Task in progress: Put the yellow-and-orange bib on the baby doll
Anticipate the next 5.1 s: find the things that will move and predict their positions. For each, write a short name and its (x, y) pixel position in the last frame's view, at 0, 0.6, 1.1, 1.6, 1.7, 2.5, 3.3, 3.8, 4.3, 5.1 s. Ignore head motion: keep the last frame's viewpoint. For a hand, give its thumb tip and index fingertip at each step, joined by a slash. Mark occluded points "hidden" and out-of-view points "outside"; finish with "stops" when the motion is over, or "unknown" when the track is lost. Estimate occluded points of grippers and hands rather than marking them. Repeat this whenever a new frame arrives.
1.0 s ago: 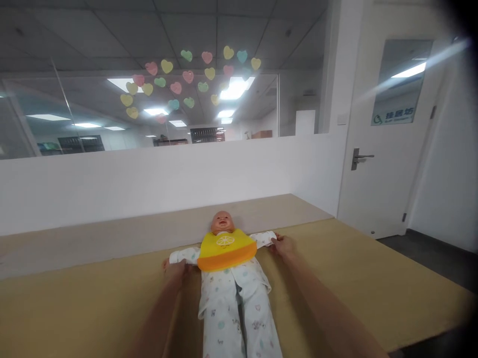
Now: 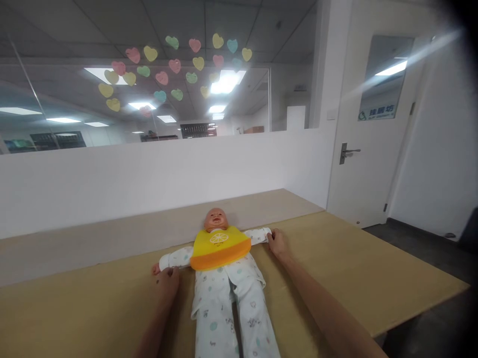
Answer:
right hand: (271, 233)/(269, 235) (257, 244)/(252, 245) (264, 253)/(260, 252) (263, 283)/(259, 264) (263, 281)/(261, 275) (264, 279)/(266, 285) (255, 267)/(247, 257) (223, 259)/(221, 256) unknown

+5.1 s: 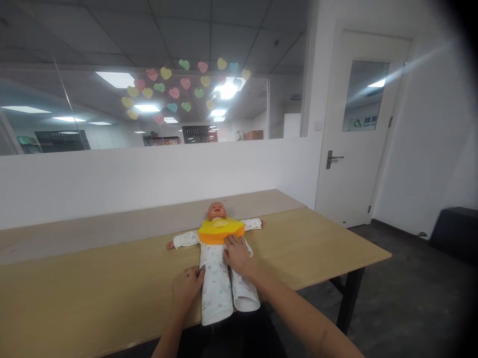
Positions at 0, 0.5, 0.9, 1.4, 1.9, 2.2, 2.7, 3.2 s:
left hand: (201, 270)/(198, 275) (201, 269)/(198, 275) (201, 270)/(198, 276) (198, 293)/(199, 305) unknown
right hand: (225, 250)/(225, 239) (224, 248)/(222, 238) (224, 247)/(223, 243) (254, 275)/(248, 267) (253, 341)/(238, 318) (252, 336)/(243, 302) (251, 340)/(243, 303) (251, 343)/(243, 303)

